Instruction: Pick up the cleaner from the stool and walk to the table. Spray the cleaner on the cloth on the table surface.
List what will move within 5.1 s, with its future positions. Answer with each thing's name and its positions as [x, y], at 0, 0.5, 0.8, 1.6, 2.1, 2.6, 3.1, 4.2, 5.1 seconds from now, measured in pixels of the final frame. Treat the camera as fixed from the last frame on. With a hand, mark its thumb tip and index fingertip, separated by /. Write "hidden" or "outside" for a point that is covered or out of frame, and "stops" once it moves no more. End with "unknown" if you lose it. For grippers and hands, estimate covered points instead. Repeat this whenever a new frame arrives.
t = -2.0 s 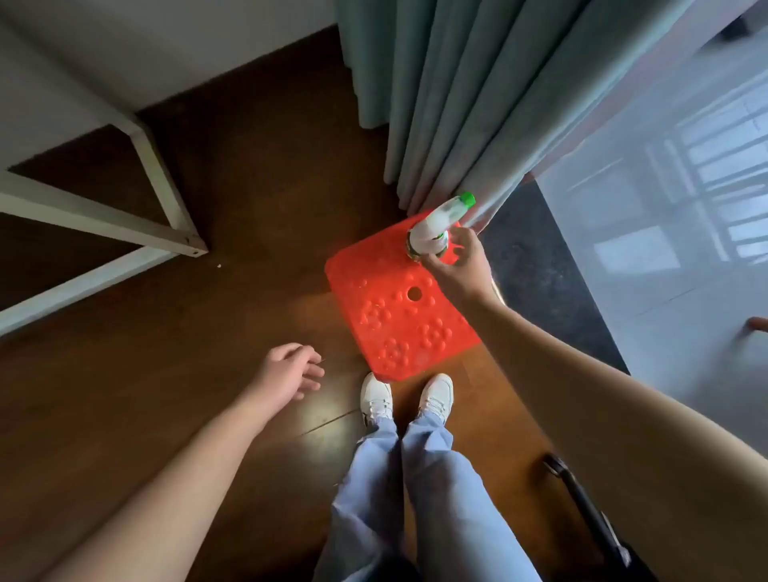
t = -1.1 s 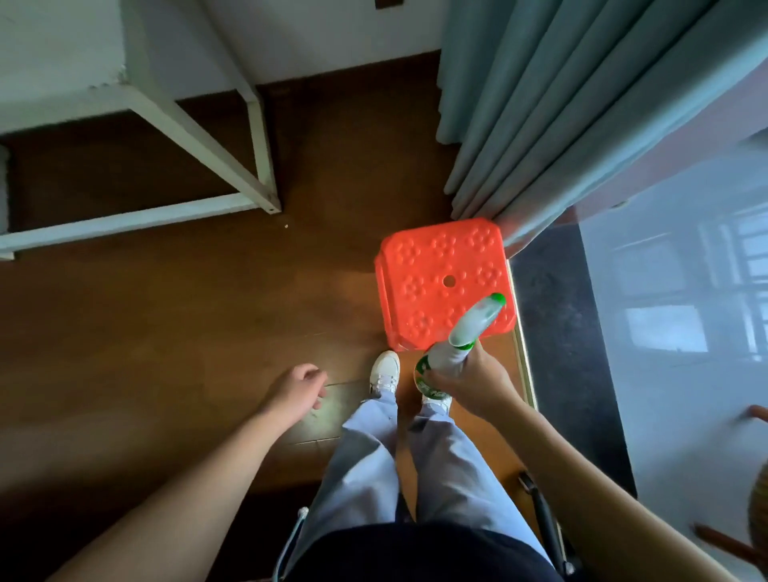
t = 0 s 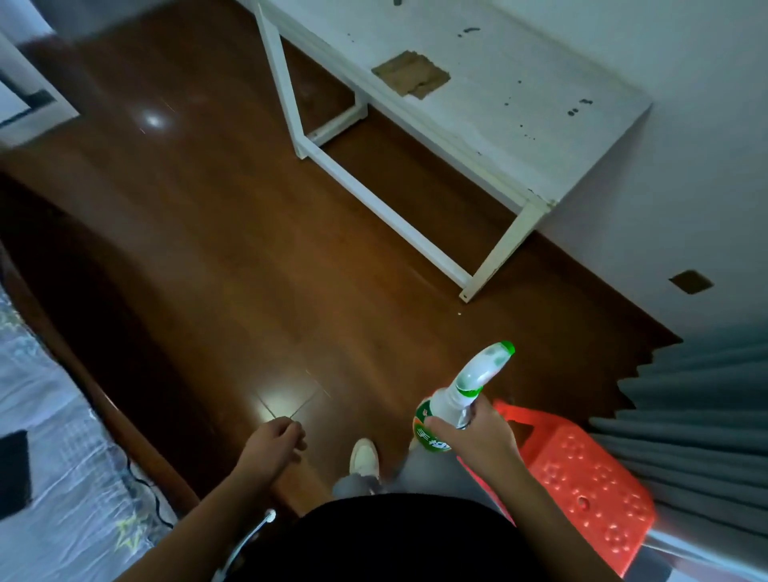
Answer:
white and green spray bottle: [454, 406] [407, 253] [346, 177] [292, 62] outside outside [436, 11] [481, 77] [468, 84]
left hand: [296, 430]/[304, 444] [276, 350]/[286, 358] [240, 311]/[252, 320] [176, 110]/[188, 121] [191, 48]/[197, 58] outside/[298, 8] [366, 9]/[361, 18] [377, 56]/[390, 49] [378, 56]/[391, 48]
right hand: [425, 422]/[447, 398] [392, 267]/[399, 257] [331, 189]/[339, 184] [276, 72]/[288, 65] outside outside [419, 3]/[437, 18] [468, 68]/[486, 86] [458, 79]/[481, 82]

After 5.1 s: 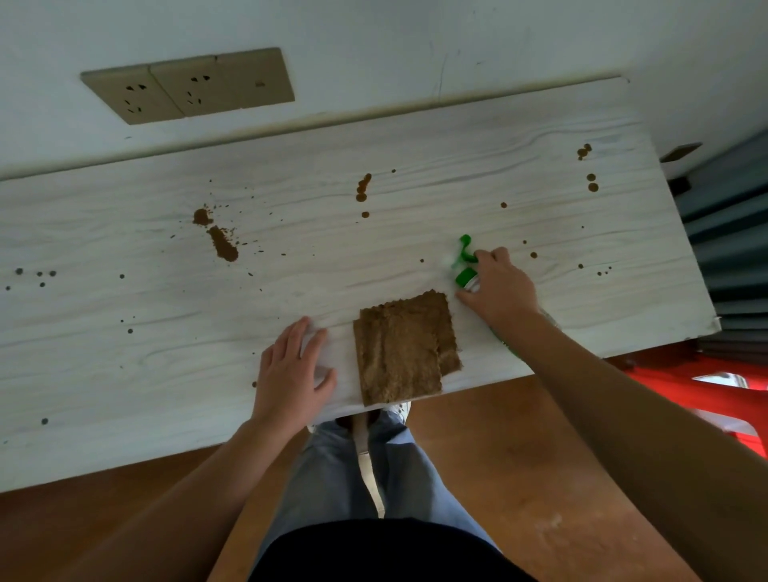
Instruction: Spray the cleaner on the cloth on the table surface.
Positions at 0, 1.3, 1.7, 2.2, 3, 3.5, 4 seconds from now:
white and green spray bottle: [474, 283] [437, 486] [419, 488] [424, 483] [443, 484] [441, 506] [454, 501]
left hand: [333, 374]/[322, 334] [311, 382]/[314, 341] stops
right hand: [457, 290]/[478, 261] [413, 396]/[427, 421] [402, 401]/[413, 417] [405, 402]/[418, 413] [434, 401]/[445, 415] [426, 428]/[434, 442] [447, 427]/[453, 439]

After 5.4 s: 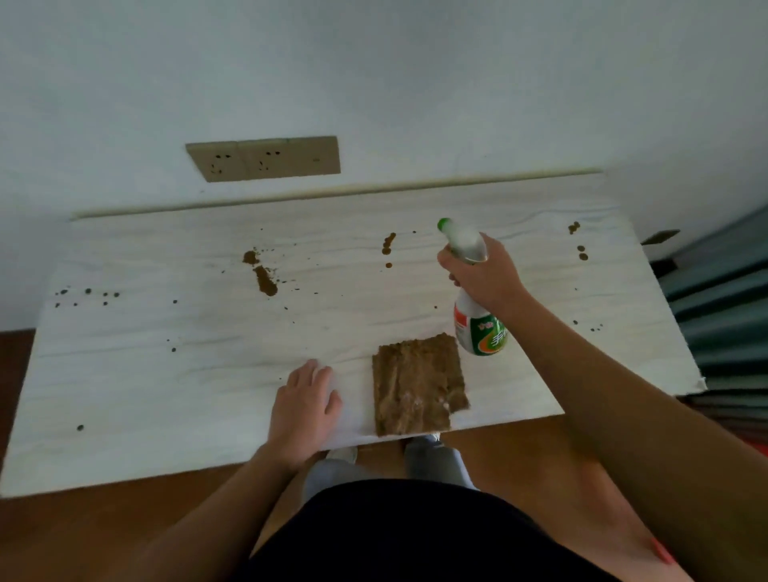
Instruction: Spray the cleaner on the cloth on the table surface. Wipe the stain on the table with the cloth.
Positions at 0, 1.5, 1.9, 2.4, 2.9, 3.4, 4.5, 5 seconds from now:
white and green spray bottle: [475, 300] [470, 259] [452, 180] [466, 193] stops
brown cloth: [416, 384] [416, 384] [416, 384] [416, 384] [416, 384] [416, 384] [406, 383] [514, 338]
left hand: [334, 393]/[330, 376] [369, 374]/[339, 361] [369, 369]/[342, 363] [372, 369]/[342, 362] [362, 383]/[340, 354] [346, 397]/[335, 379] [326, 396]/[331, 372] [386, 378]/[387, 349]
right hand: [441, 254]/[451, 259] [450, 248]/[463, 248] [445, 182]/[450, 175] [455, 208]/[472, 191] [471, 286]/[475, 277] [440, 364]/[451, 351] [424, 366]/[424, 364] [524, 324]/[523, 314]

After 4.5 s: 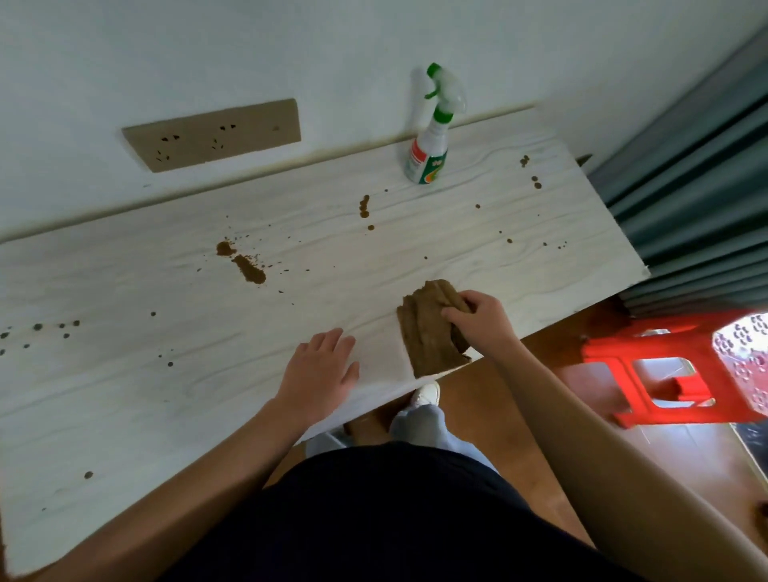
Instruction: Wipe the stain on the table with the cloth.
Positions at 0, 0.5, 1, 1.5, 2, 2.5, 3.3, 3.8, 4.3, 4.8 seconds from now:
brown cloth: [432, 328] [519, 261] [555, 224] [515, 283] [508, 244] [498, 261] [504, 230] [480, 208] [535, 161] [525, 212]
left hand: [354, 363]/[349, 341] [406, 331]/[397, 305] [477, 318]/[458, 298] [470, 320]/[447, 301] [458, 317]/[441, 294] [466, 309]/[447, 288] [482, 291]/[459, 269] stops
right hand: [442, 309]/[443, 306] [522, 248]/[518, 241] [551, 231]/[542, 214] [520, 296]/[505, 273] [503, 261]/[503, 233] [495, 286]/[493, 253] [503, 254]/[493, 225] [473, 239]/[466, 206] [522, 176]/[526, 153] [520, 237]/[518, 208]

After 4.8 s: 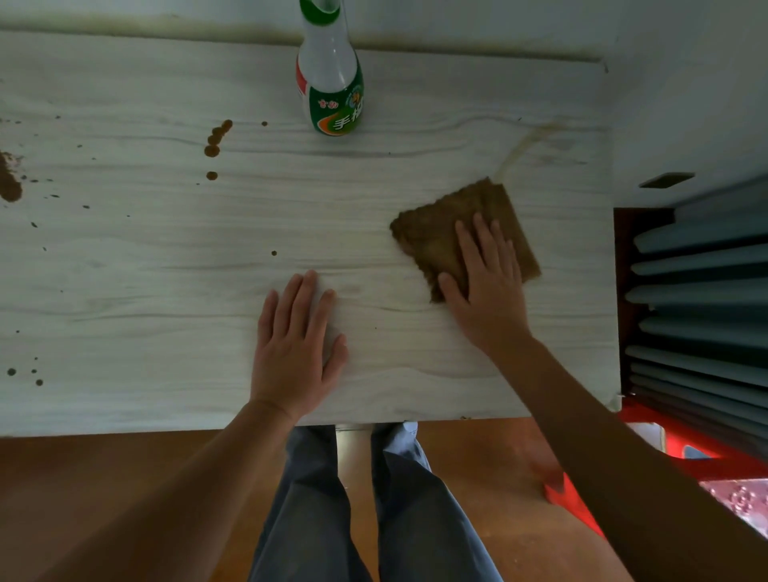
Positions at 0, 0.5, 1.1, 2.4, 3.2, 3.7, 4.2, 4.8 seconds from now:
brown cloth: [464, 239] [497, 172] [539, 118] [533, 101] [497, 132] [427, 137] [416, 304] [519, 256]
right hand: [445, 274]/[464, 226] [468, 197]/[503, 157] [499, 135]/[541, 101] [495, 120]/[529, 73] [461, 165]/[488, 117] [394, 169]/[407, 121] [396, 350]/[395, 299] [491, 276]/[516, 237]

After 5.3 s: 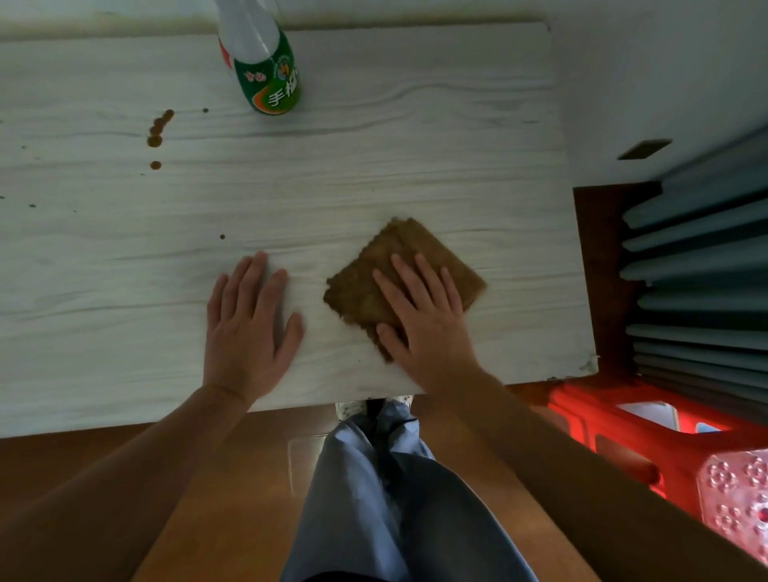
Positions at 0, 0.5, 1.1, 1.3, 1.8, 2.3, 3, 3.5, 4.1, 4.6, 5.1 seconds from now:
brown cloth: [403, 284] [390, 198] [437, 293] [427, 296] [337, 335] [261, 357] [246, 228] [245, 220] [179, 128] [193, 141] [124, 137]
left hand: [294, 311]/[274, 269] [294, 309]/[275, 268] [295, 311]/[275, 268] [293, 313]/[277, 270] [193, 348]/[188, 306] [118, 373]/[111, 330] [119, 369]/[115, 332] [110, 271]/[103, 232] [114, 270]/[101, 230] stops
right hand: [382, 322]/[383, 273] [360, 245]/[370, 195] [410, 331]/[424, 282] [396, 330]/[417, 282] [294, 363]/[321, 313] [235, 395]/[243, 341] [218, 260]/[234, 211] [217, 252]/[231, 201] [157, 167]/[161, 116] [178, 181]/[182, 131] [114, 183]/[109, 135]

